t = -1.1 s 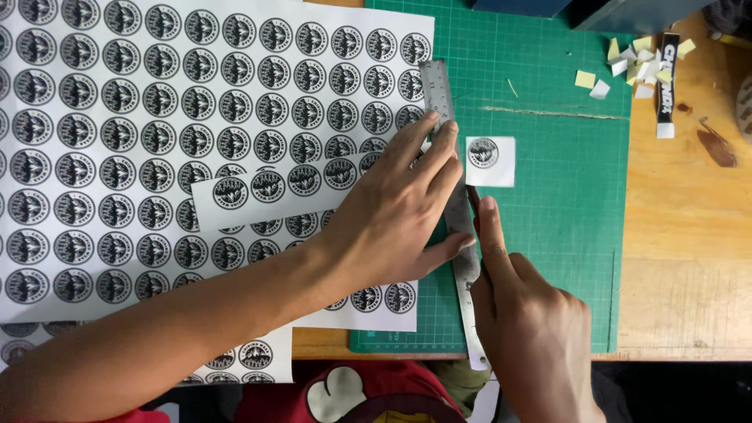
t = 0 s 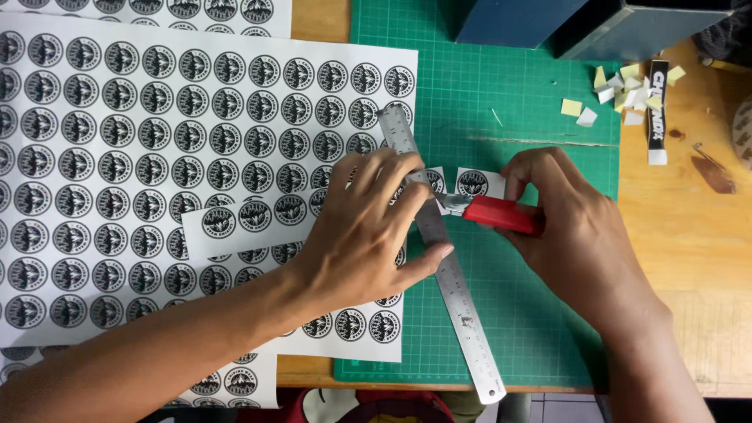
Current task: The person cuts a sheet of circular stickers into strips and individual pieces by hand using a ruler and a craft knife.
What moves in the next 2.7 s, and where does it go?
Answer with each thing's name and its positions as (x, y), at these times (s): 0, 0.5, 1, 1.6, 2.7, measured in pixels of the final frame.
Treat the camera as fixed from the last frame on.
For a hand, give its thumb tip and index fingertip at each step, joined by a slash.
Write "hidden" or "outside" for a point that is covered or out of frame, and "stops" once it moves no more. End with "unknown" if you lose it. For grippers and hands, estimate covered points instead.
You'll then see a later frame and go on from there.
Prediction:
red craft knife: (496, 213) (497, 211) (515, 202) (504, 200) (532, 182)
single square-cut sticker: (479, 186) (480, 192) (454, 211) (428, 216) (420, 191)
left hand: (452, 248)/(418, 196) (448, 239)/(437, 168) (423, 219)/(411, 221) (424, 224)/(411, 212) (402, 201)/(386, 217)
right hand: (485, 219)/(518, 197) (487, 225)/(497, 175) (457, 222)/(522, 244) (450, 225)/(468, 219) (473, 195)/(458, 210)

